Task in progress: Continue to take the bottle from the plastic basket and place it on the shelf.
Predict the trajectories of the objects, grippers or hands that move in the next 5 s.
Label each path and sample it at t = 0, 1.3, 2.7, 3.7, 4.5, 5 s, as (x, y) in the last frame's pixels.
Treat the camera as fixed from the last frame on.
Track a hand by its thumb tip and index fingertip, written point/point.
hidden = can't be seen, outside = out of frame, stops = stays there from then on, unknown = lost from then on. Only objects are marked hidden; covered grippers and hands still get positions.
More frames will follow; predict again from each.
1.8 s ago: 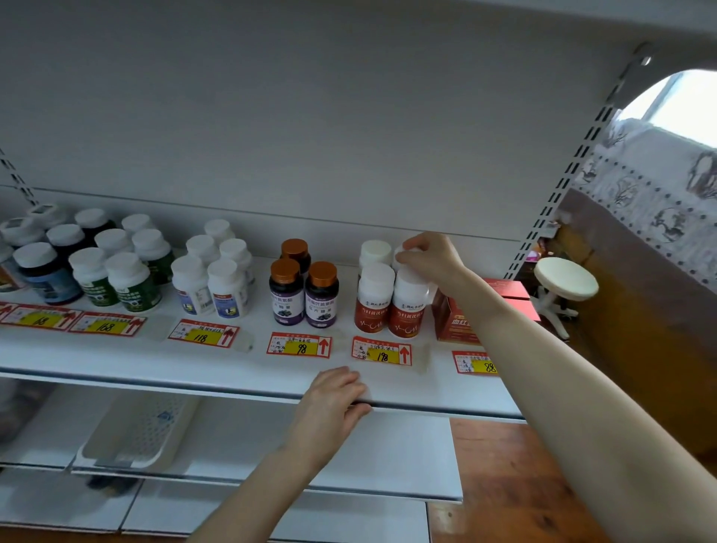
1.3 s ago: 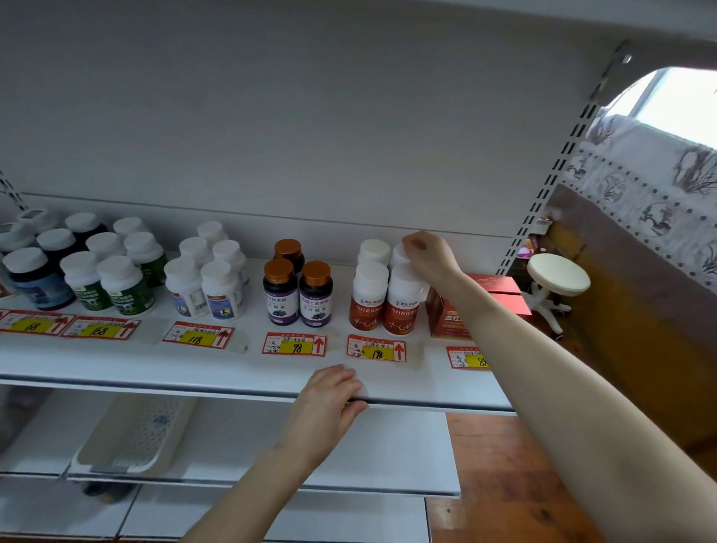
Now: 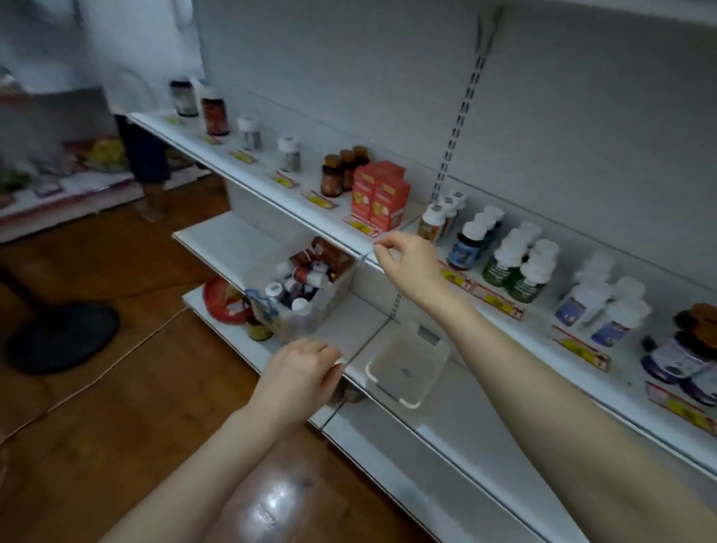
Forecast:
white bottle with red label: hidden (274, 246) (297, 286) (261, 278) (314, 317) (458, 407)
white bottle with red label: hidden (258, 235) (289, 255) (241, 239) (287, 227) (434, 284)
left hand: (339, 364)/(332, 372) (197, 256)/(195, 271) (287, 272)/(288, 259) (244, 245)/(254, 238) (298, 212)/(308, 196) (452, 245)/(460, 223)
right hand: (379, 242)/(374, 243) (261, 258)/(263, 264) (296, 295)/(308, 286) (260, 281)/(280, 273) (320, 310)/(342, 293) (499, 400)/(525, 378)

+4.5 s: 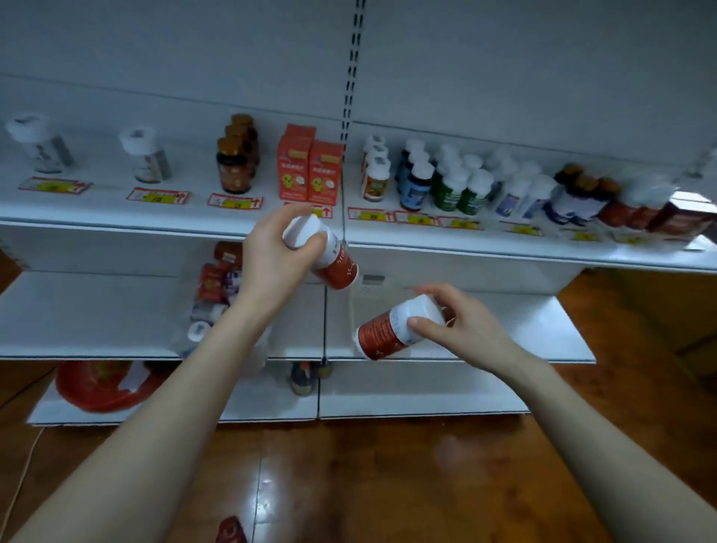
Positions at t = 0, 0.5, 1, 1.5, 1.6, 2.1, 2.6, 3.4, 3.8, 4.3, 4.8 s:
white bottle with red label: (397, 328) (590, 320) (657, 255) (689, 227) (703, 222) outside (706, 172) (642, 138) (622, 159) (624, 163) hidden
white bottle with red label: (323, 253) (535, 237) (622, 187) (657, 179) (672, 176) outside (712, 171) outside (716, 160) (712, 158) outside
left hand: (322, 230)/(312, 205) (528, 196)/(513, 172) (619, 151)/(606, 138) (651, 148)/(643, 137) (660, 144)/(656, 135) (681, 148)/(692, 139) (678, 142)/(683, 133) (676, 137)/(680, 127) (664, 141)/(666, 132) (656, 141)/(662, 132) (682, 123)/(692, 116)
right hand: (409, 318)/(409, 289) (626, 298)/(622, 272) (699, 233)/(698, 216) (713, 207)/(708, 196) outside outside/(716, 172) outside/(712, 146) (642, 112)/(640, 104) (613, 151)/(611, 139) (604, 157)/(620, 160) (712, 137)/(689, 143)

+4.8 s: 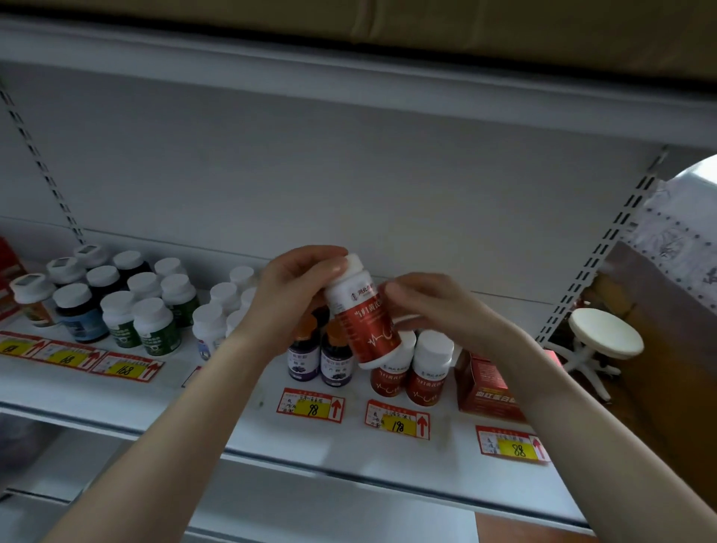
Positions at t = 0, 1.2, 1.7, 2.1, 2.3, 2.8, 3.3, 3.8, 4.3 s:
white bottle with red label: (362, 312) (443, 307) (464, 274) (443, 298) (440, 301) (440, 305) (440, 305) hidden hidden
left hand: (341, 262)/(347, 254) (419, 293)/(422, 283) (400, 455)/(394, 447) (396, 470)/(388, 470) (396, 468)/(388, 469) (395, 470)/(388, 466) (352, 452)/(350, 453) outside outside
right hand: (381, 290)/(372, 292) (432, 256)/(436, 248) (451, 240)/(466, 238) (427, 281)/(437, 286) (421, 294)/(436, 298) (431, 290)/(440, 282) (367, 276)/(360, 277) outside outside

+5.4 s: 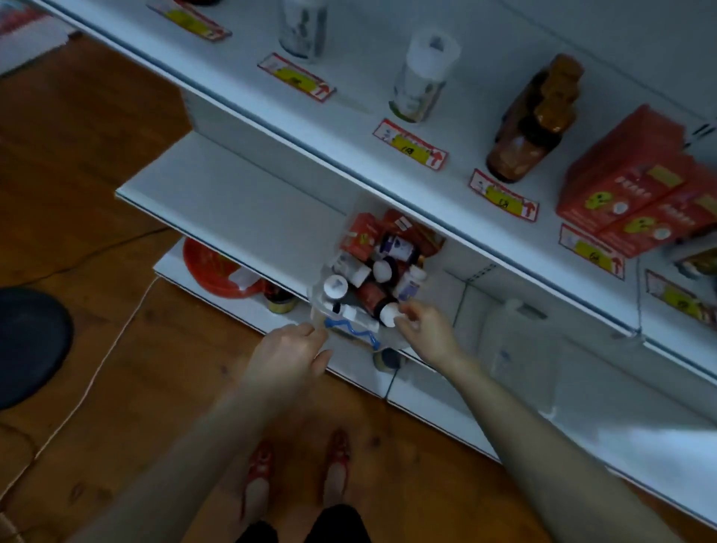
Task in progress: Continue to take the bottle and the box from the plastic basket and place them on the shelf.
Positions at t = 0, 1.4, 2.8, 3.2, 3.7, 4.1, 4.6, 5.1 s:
dark Fe bottle with red label: (380, 303) (413, 313) (410, 312) (368, 199) (190, 97) outside outside outside
white bottle with gold-trimmed label: (358, 319) (372, 325) (292, 300) (198, 227) outside outside outside outside
left hand: (327, 353)/(317, 352) (363, 329)/(358, 321) (295, 273)/(301, 279) (149, 172)/(188, 186) outside outside outside outside
right hand: (396, 318)/(397, 310) (419, 336)/(430, 308) (436, 286)/(449, 270) (404, 138)/(423, 115) outside outside outside outside

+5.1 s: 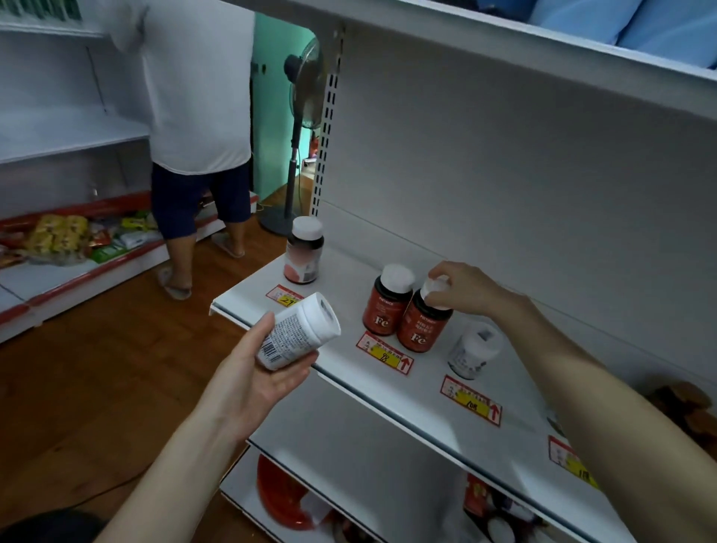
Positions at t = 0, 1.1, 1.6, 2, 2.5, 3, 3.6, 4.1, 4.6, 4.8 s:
white bottle with gold-trimmed label: (297, 333) (406, 318) (440, 318) (521, 382) (628, 433) (589, 420) (587, 417) (592, 409) stops
left hand: (275, 313)/(298, 317) (405, 328)/(402, 315) (430, 352)/(413, 314) (517, 426)/(508, 381) (565, 521)/(545, 501) (561, 519)/(553, 490) (560, 515)/(552, 489) outside outside outside
right hand: (425, 296)/(425, 274) (425, 291)/(418, 278) (468, 282)/(460, 276) (559, 348)/(555, 343) (676, 426)/(673, 410) (633, 416)/(631, 401) (636, 413)/(631, 396) outside outside outside

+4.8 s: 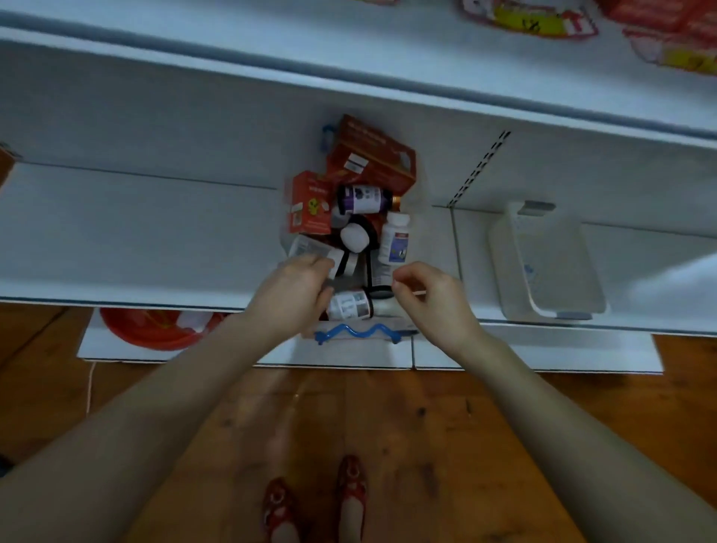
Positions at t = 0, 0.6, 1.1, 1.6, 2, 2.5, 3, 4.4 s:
white bottle with QR-code cap: (319, 253) (337, 261) (331, 241) (324, 243) (323, 243) (324, 254) (226, 330) hidden
white bottle with blue label: (394, 238) (394, 238) (393, 229) (392, 229) (383, 235) (386, 255) (407, 313) hidden
left hand: (322, 285)/(321, 275) (341, 268)/(346, 239) (343, 262)/(321, 226) (345, 257)/(317, 221) (345, 255)/(315, 219) (349, 250)/(321, 214) (260, 297)/(205, 259) unknown
right hand: (397, 283)/(391, 278) (401, 260)/(395, 250) (387, 234)/(410, 215) (387, 243)/(401, 234) (373, 242)/(397, 225) (375, 257)/(402, 228) (402, 306)/(437, 241) unknown

